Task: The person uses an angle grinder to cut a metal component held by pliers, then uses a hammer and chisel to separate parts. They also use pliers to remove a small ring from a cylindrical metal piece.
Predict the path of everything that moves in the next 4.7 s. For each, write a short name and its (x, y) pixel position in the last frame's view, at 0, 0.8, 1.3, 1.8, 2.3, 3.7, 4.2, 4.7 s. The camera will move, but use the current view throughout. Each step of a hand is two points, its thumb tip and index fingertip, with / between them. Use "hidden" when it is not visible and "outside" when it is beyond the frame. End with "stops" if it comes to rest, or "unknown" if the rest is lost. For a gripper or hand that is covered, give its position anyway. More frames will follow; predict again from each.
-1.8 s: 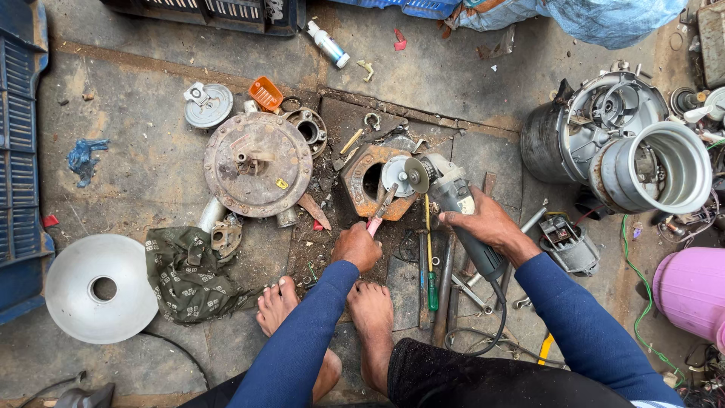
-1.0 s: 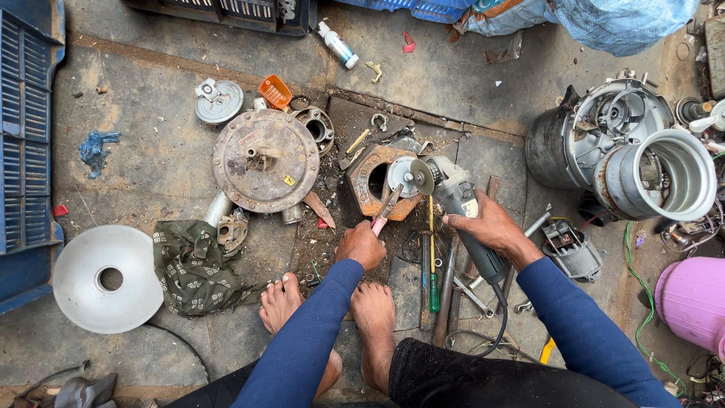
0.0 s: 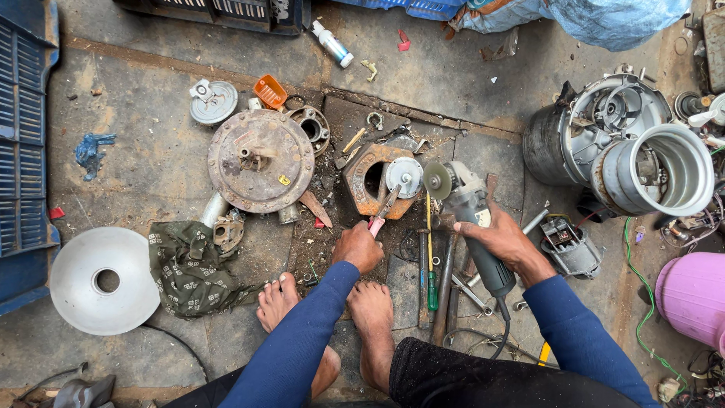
grey angle grinder: (473, 221) (470, 242) (468, 241) (469, 238) (468, 239) (473, 253) (483, 263) (476, 260)
pink-handled pliers: (379, 218) (384, 230) (384, 230) (386, 229) (385, 229) (386, 225) (368, 233) (375, 242)
small thin metal disc: (404, 177) (413, 190) (412, 191) (413, 190) (413, 189) (416, 186) (399, 191) (411, 208)
left hand: (381, 246)/(368, 234) (377, 255)/(369, 242) (377, 256)/(370, 242) (384, 256)/(372, 241) (382, 255)/(372, 241) (383, 253)/(373, 239) (372, 262)/(362, 259) (368, 264)/(361, 251)
right hand: (459, 229)/(477, 205) (453, 247)/(475, 224) (451, 245)/(470, 221) (453, 244)/(470, 220) (451, 245)/(471, 225) (457, 261)/(475, 241) (475, 270)/(477, 257) (460, 266)/(471, 244)

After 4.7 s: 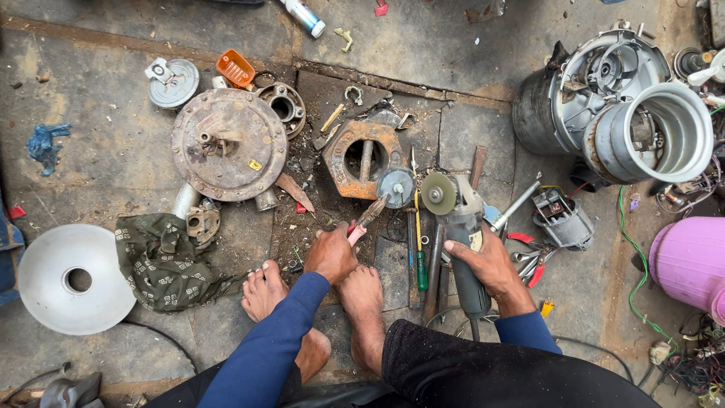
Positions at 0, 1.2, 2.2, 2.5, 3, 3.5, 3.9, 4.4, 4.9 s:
grey angle grinder: (464, 238) (448, 216) (444, 216) (444, 216) (445, 216) (445, 217) (444, 216) (461, 238) (472, 263)
pink-handled pliers: (361, 226) (361, 228) (362, 228) (362, 228) (365, 227) (364, 227) (363, 228) (356, 232) (350, 239)
right hand: (448, 245)/(460, 222) (430, 221)/(455, 197) (427, 223)/(452, 198) (427, 223)/(454, 198) (427, 222)/(455, 198) (426, 224)/(456, 200) (426, 222)/(453, 201) (448, 246)/(456, 222) (505, 256)/(472, 252)

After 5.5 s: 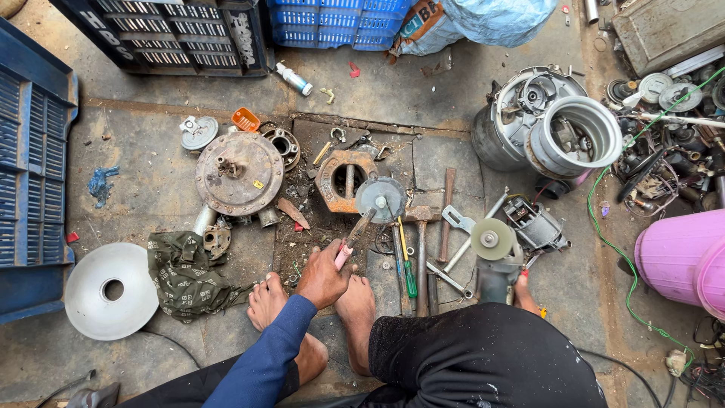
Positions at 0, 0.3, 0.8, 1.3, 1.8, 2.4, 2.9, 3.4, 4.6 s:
grey angle grinder: (496, 266) (538, 294) (577, 339) (578, 323) (574, 315) (573, 316) stops
pink-handled pliers: (348, 246) (352, 248) (365, 242) (380, 249) (375, 252) (378, 258) (367, 266) (379, 279) (385, 279)
small thin metal disc: (381, 201) (386, 202) (397, 195) (409, 177) (397, 174) (405, 184) (392, 190) (412, 205) (422, 207)
left hand: (353, 266)/(344, 252) (357, 266)/(348, 249) (378, 274)/(361, 267) (379, 270)/(378, 279) (375, 268)/(380, 286) (373, 282)/(378, 286) (361, 292)/(369, 292) (376, 304)/(379, 305) (387, 305)/(388, 304)
right hand: (510, 276)/(511, 280) (529, 309)/(533, 313) (567, 332)/(550, 334) (580, 305)/(567, 306) (583, 300)/(577, 303) (579, 303)/(579, 318) (579, 313)/(588, 326) (465, 257)/(456, 248) (442, 223)/(433, 222)

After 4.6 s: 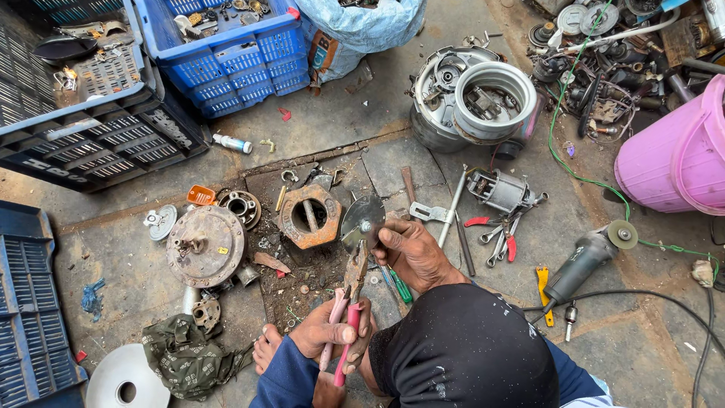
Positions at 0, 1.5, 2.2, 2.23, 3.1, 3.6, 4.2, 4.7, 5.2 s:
pink-handled pliers: (348, 307) (244, 304) (249, 304) (251, 304) (247, 312) (251, 306) (256, 297) stops
small thin metal disc: (365, 224) (656, 390) outside outside outside (686, 351) outside outside outside
grey block magnet with handle: hidden outside outside outside outside (668, 355) outside outside (665, 407)
left hand: (352, 332)/(362, 328) (312, 299)/(301, 288) (344, 298)/(332, 291) (344, 298)/(333, 292) (338, 293)/(327, 296) (349, 302)/(348, 281) outside/(647, 391) outside/(638, 390) outside/(621, 405)
right hand: (385, 233)/(377, 235) (678, 392)/(685, 395) outside outside outside (707, 362)/(709, 356) outside outside outside

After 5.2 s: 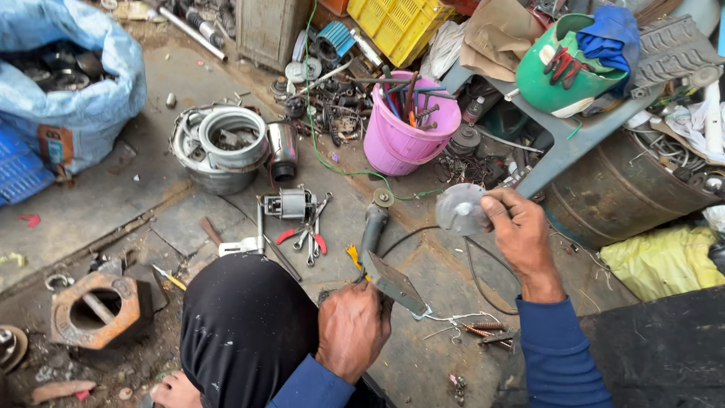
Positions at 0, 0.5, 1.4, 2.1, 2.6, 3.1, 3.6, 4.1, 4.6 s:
small thin metal disc: (463, 210) (399, 244) hidden hidden hidden hidden hidden hidden hidden
grey block magnet with handle: (393, 283) (396, 283) (399, 260) (382, 257) (509, 258) (454, 345) (448, 352) (441, 340) (441, 340)
left hand: (390, 301)/(377, 299) (408, 300)/(392, 304) (307, 304)/(308, 305) (380, 275)/(385, 262) (294, 314)/(298, 269) (165, 384)/(161, 381) (206, 368)/(201, 378) (206, 375)/(206, 385) (141, 373)/(141, 373)
right hand: (484, 202)/(478, 206) (409, 233)/(410, 237) (390, 136)/(384, 142) (378, 297)/(366, 283) (478, 266)/(478, 263) (438, 339)/(437, 337) (431, 343)/(425, 347) (410, 347)/(429, 347) (391, 350)/(384, 339)

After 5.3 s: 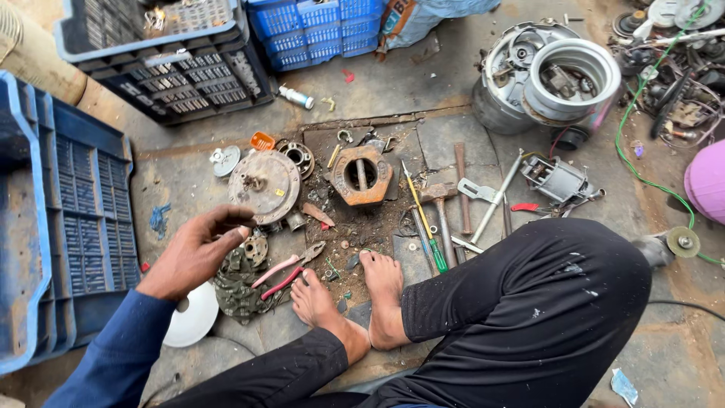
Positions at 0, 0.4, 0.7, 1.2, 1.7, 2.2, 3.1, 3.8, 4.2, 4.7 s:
round silver cap with tab: (225, 161) (225, 161) (225, 161) (225, 161) (225, 161) (225, 161) (227, 155) (235, 219) (272, 228) (272, 228)
left hand: (247, 232)/(252, 216) (215, 244)/(216, 222) (186, 229)/(180, 194) (234, 231)/(232, 208) (228, 211)/(227, 216) (232, 192)/(219, 173) (218, 167)/(221, 157) (233, 234)/(227, 229) (278, 250)/(271, 235) (261, 204)/(230, 189)
right hand: (567, 329)/(558, 311) (585, 250)/(571, 224) (579, 175)/(575, 128) (457, 245)/(430, 209) (416, 254)/(401, 233) (409, 255)/(394, 233) (407, 235)/(393, 214) (399, 233)/(384, 211) stops

